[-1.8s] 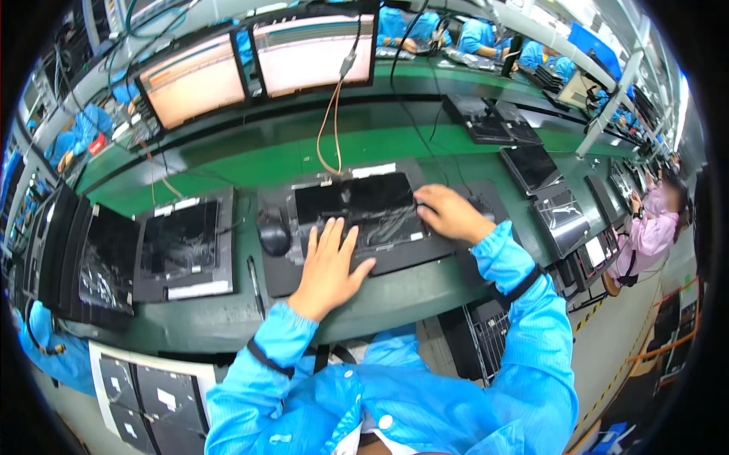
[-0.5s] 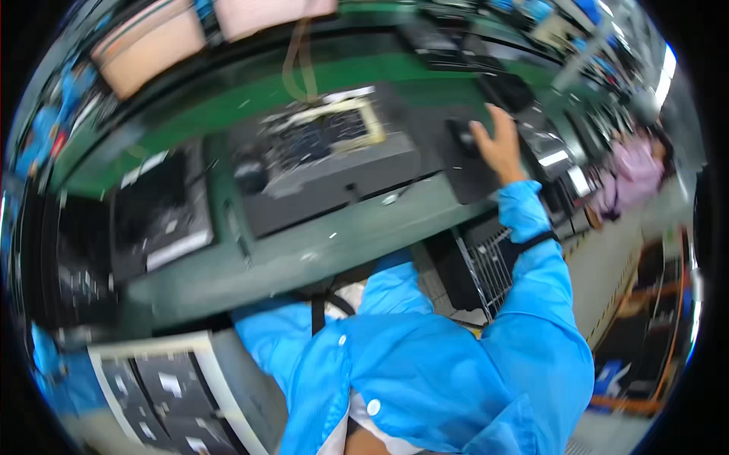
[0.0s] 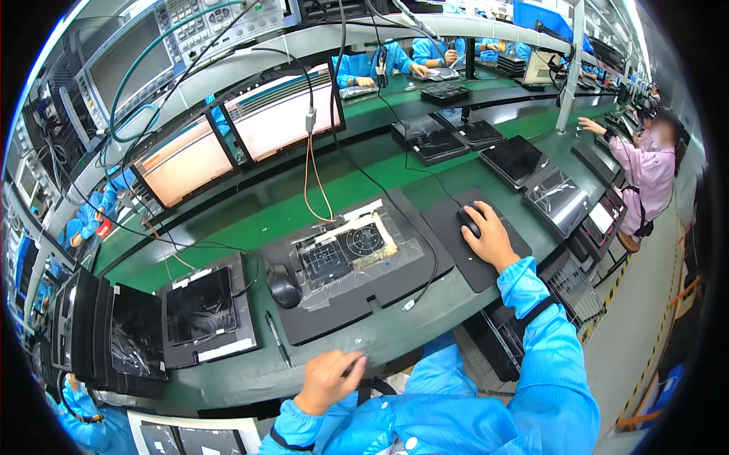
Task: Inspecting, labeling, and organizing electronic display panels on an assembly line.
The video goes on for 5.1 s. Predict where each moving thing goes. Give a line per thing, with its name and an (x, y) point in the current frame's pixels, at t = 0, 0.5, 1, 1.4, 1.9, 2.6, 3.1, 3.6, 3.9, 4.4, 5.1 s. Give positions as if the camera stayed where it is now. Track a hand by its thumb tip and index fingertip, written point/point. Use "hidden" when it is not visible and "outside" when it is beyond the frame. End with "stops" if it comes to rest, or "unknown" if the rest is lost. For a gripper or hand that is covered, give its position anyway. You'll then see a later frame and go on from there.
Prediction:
black tablet panel in protective film: (478, 134) (478, 134) (478, 134) (453, 114) (496, 116) (563, 191) (562, 195) (448, 244) (277, 358) (254, 366) (261, 360)
black tablet panel in protective film: (431, 139) (431, 139) (431, 139) (410, 129) (432, 111) (516, 149) stops
black foam tray: (453, 140) (453, 140) (437, 136) (434, 133) (464, 123) (539, 177) stops
black cable with white plug: (410, 305) (410, 305) (410, 305) (410, 305) (410, 305) (410, 305) (410, 305) (411, 305) (411, 305) (320, 361) (319, 357)
left hand: (358, 360)/(355, 357) (367, 348)/(366, 346) (360, 350)/(360, 348) (356, 351)/(355, 347) (357, 346)/(357, 347) (361, 347)/(361, 347) (375, 357)/(375, 354) (324, 342)/(381, 319) (278, 396)/(271, 367) (262, 399)/(259, 386) (265, 397)/(264, 381)
right hand: (465, 230)/(467, 208) (471, 214)/(476, 195) (457, 132)/(461, 141) (458, 130)/(456, 139) (487, 127)/(481, 130) (528, 187)/(520, 194) (546, 216)/(553, 199) (494, 281)/(491, 276) (422, 310)/(416, 298) (332, 371)/(328, 359) (330, 359)/(327, 352)

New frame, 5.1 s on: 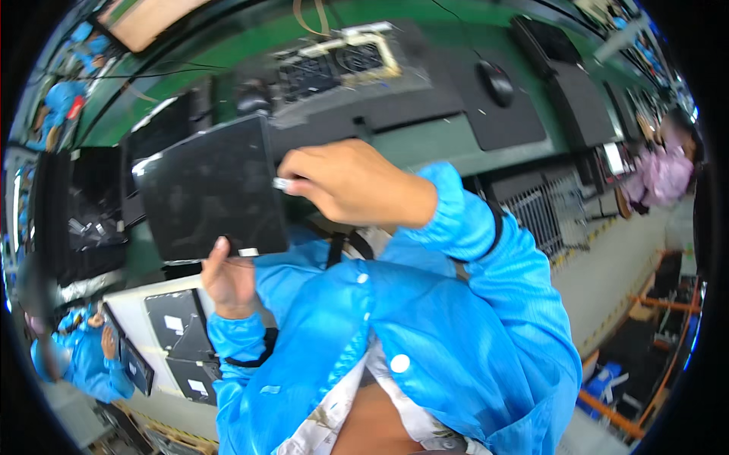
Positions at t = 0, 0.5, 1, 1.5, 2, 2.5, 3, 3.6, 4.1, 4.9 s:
black tablet panel in protective film: (212, 191) (308, 95) (346, 68) (341, 70) (344, 71) (332, 66) stops
black tablet panel in protective film: (160, 129) (160, 129) (160, 129) (160, 129) (160, 129) (160, 129) (164, 139) (82, 190) stops
black cable with white plug: (282, 183) (417, 54) stops
black cable with black plug: (200, 118) (200, 118) (200, 118) (200, 118) (200, 118) (200, 118) (196, 102) (218, 127) stops
left hand: (218, 243)/(217, 222) (336, 182)/(331, 193) (327, 142)/(299, 102) (328, 132)/(280, 85) (332, 122)/(280, 88) (254, 157)/(232, 123) (174, 172)/(156, 151) (83, 205)/(83, 204) (93, 215)/(74, 234) (228, 197)/(223, 190)
right hand: (297, 188)/(294, 177) (396, 87)/(382, 84) (407, 66)/(416, 69) (413, 103)/(411, 70) (413, 106)/(412, 71) (249, 104)/(248, 88) (191, 114)/(195, 100) (250, 123)/(244, 82) (251, 120)/(249, 83) (249, 113)/(243, 85)

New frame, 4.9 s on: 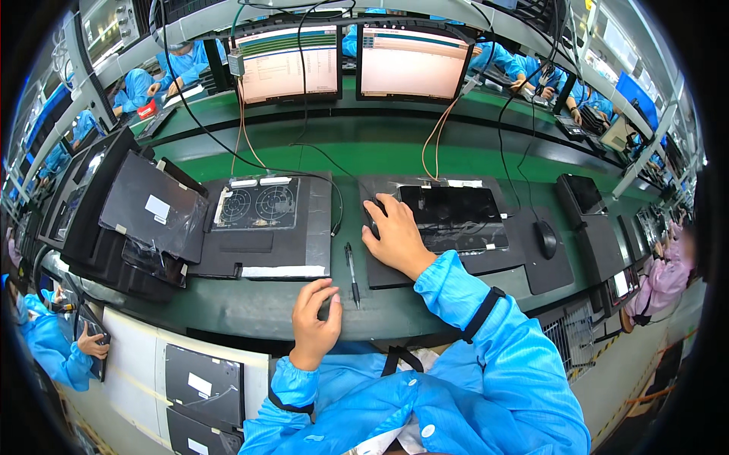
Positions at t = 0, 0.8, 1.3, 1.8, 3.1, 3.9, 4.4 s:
black tablet panel in protective film: (585, 193) (585, 193) (585, 193) (585, 193) (587, 193) (236, 344) (237, 325)
black cable with black plug: (335, 230) (335, 230) (335, 230) hidden hidden (336, 227) (303, 311)
left hand: (335, 298)/(334, 290) (333, 296)/(332, 289) (356, 307)/(354, 296) (484, 361)/(482, 324) (368, 305)/(365, 301) (235, 369)/(237, 343) (229, 350)/(234, 327)
right hand: (367, 229)/(369, 202) (365, 230)/(367, 203) (362, 224)/(371, 189) (516, 170)/(497, 167) (582, 205)/(586, 195) (344, 231)/(343, 221) (316, 321)/(304, 305)

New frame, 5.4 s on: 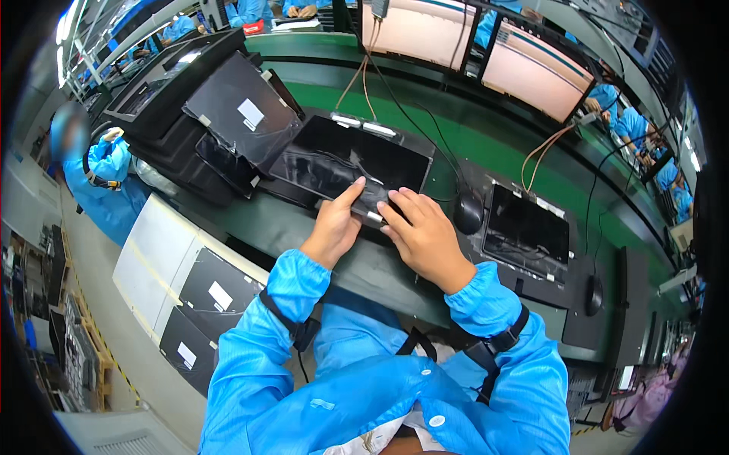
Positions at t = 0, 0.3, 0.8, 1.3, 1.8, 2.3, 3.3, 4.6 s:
black cable with black plug: (409, 193) (416, 178) stops
left hand: (355, 183)/(365, 182) (346, 168)/(364, 168) (312, 184)/(322, 191) (350, 250)/(370, 265) (472, 412)/(460, 423) (467, 437)/(458, 431) outside (323, 379)/(324, 375)
right hand: (384, 234)/(383, 204) (382, 202)/(380, 182) (341, 289)/(339, 262) (305, 374)/(286, 362) (293, 388)/(302, 377) (272, 368)/(248, 361) (480, 392)/(483, 388) (456, 409)/(454, 414)

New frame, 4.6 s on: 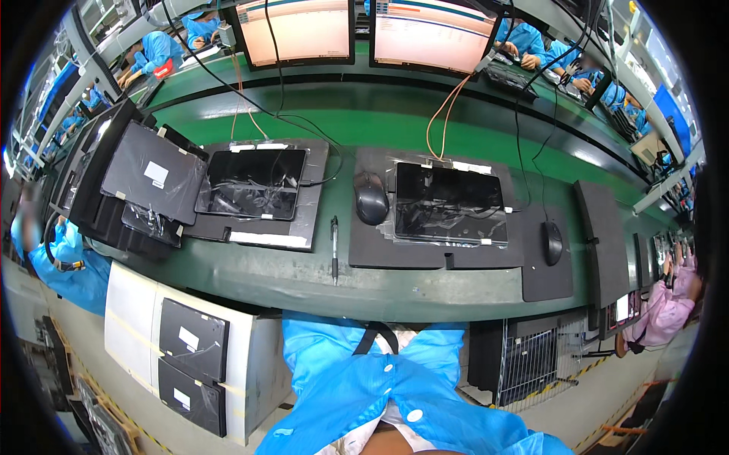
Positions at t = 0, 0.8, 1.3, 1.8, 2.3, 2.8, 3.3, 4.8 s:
black cable with white plug: (508, 209) (508, 209) (508, 209) (508, 209) (508, 209) (508, 209) (508, 209) (522, 203)
left hand: (299, 389)/(302, 385) (253, 425)/(257, 428) (210, 177)/(212, 183) (326, 242)/(324, 246) (332, 239)/(329, 242) (310, 238)/(312, 244) (264, 216)/(269, 221) (468, 237)/(464, 211)
right hand: (442, 386)/(444, 390) (452, 395)/(460, 399) (357, 253)/(358, 248) (337, 293)/(340, 287) (305, 351)/(287, 340) (293, 360)/(273, 354) (295, 355)/(266, 349) (521, 204)/(522, 198)

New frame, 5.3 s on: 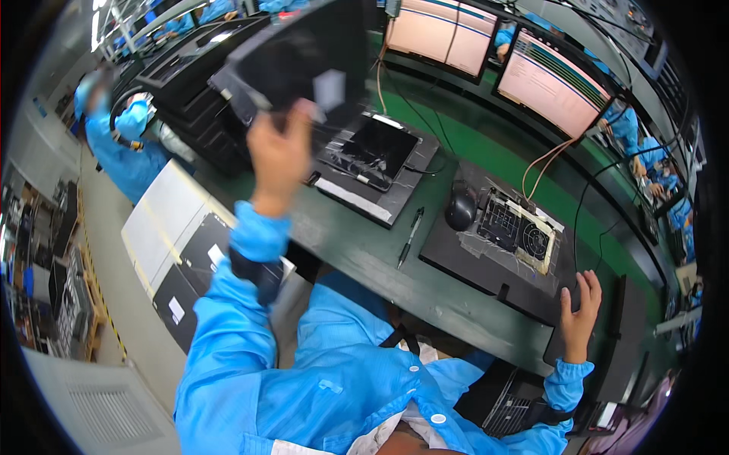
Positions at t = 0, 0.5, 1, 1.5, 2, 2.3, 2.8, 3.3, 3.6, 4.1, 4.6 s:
black tablet panel in protective film: (302, 63) (263, 72) (266, 97) (259, 98) (257, 98) (259, 95) (287, 97) stops
black tablet panel in protective film: hidden hidden hidden hidden hidden hidden (618, 370) (618, 370) (618, 366) (611, 335) (399, 236)
black foam tray: (623, 336) (623, 336) (623, 336) (623, 336) (623, 336) (626, 342) (604, 443) (562, 418) stops
black cable with white plug: (569, 276) (558, 283) (547, 289) (547, 289) (547, 289) (547, 289) (547, 289) (547, 289) (547, 289) (547, 289) (532, 292)
left hand: (314, 111)/(312, 115) (270, 95)/(262, 92) (283, 134)/(255, 115) (271, 141)/(242, 127) (268, 141)/(240, 127) (270, 131)/(242, 123) (288, 135)/(244, 121) (294, 136)/(255, 120) (383, 229)/(383, 201) (504, 305)/(514, 310) (376, 260)/(392, 253)
right hand: (571, 291)/(584, 274) (578, 312)/(591, 304) (578, 317)/(596, 308) (577, 315)/(590, 304) (576, 311)/(592, 301) (591, 373)/(615, 370) outside (557, 396)/(577, 399) (593, 373)/(608, 373) (595, 374)/(603, 370) (531, 299)/(532, 292)

